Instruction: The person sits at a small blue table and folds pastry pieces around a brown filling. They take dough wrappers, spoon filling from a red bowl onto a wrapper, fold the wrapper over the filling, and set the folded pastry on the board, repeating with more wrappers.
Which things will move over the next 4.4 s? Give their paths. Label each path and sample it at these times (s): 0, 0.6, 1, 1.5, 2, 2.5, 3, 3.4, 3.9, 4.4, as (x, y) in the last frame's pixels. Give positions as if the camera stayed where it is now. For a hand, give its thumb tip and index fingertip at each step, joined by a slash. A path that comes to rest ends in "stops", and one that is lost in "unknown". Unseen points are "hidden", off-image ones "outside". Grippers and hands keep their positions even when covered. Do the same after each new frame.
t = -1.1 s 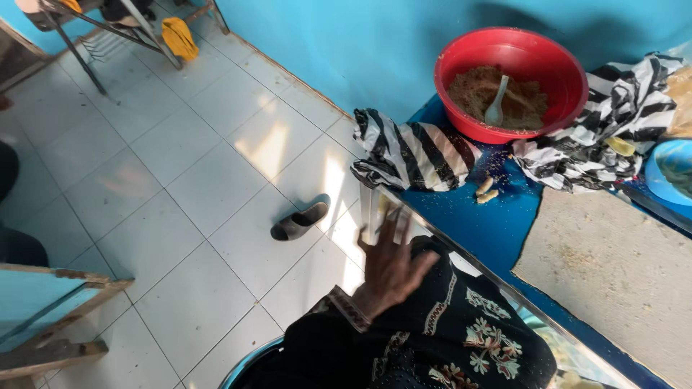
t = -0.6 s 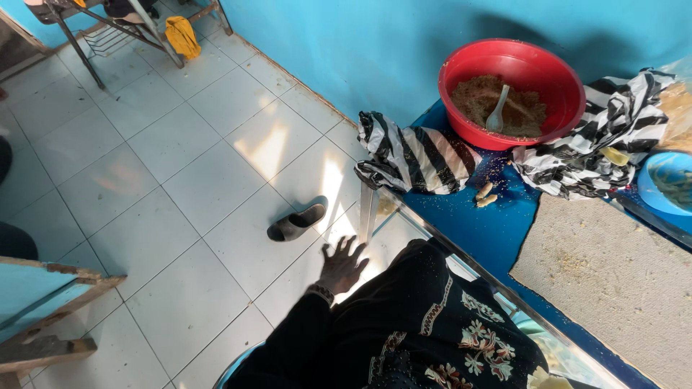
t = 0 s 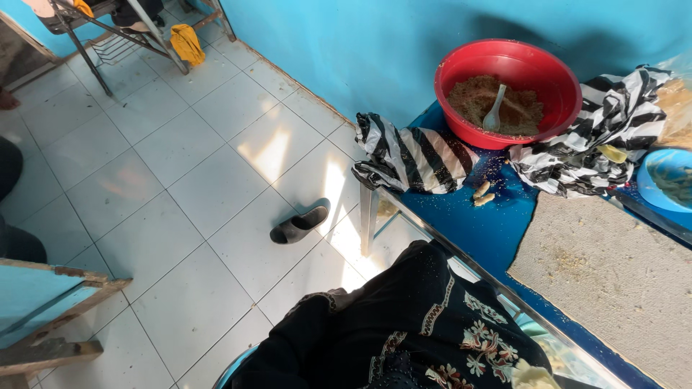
black-and-white striped plastic bag: (413, 158) (413, 158) (413, 158) (413, 158) (413, 158) (417, 172) (379, 178) (381, 204) (465, 335) (438, 364)
pale yellow folded dough wrappers: (533, 377) (571, 357) (566, 345) (583, 301) (582, 282) stops
left hand: (373, 289)/(363, 295) (425, 296)/(417, 288) (454, 318)/(460, 266) (427, 238)/(401, 196) (411, 165)/(395, 120) (410, 174)/(401, 142) (370, 179)/(362, 158) (356, 221)/(349, 197) outside (430, 343)/(431, 342)
right hand: (527, 343)/(539, 329) (579, 320)/(597, 314) (582, 329)/(604, 318) (585, 301)/(612, 280) (588, 289)/(647, 268) (597, 299)/(635, 280) (617, 298)/(648, 286) (484, 356)/(484, 344) (493, 383)/(501, 339) (485, 373)/(508, 340)

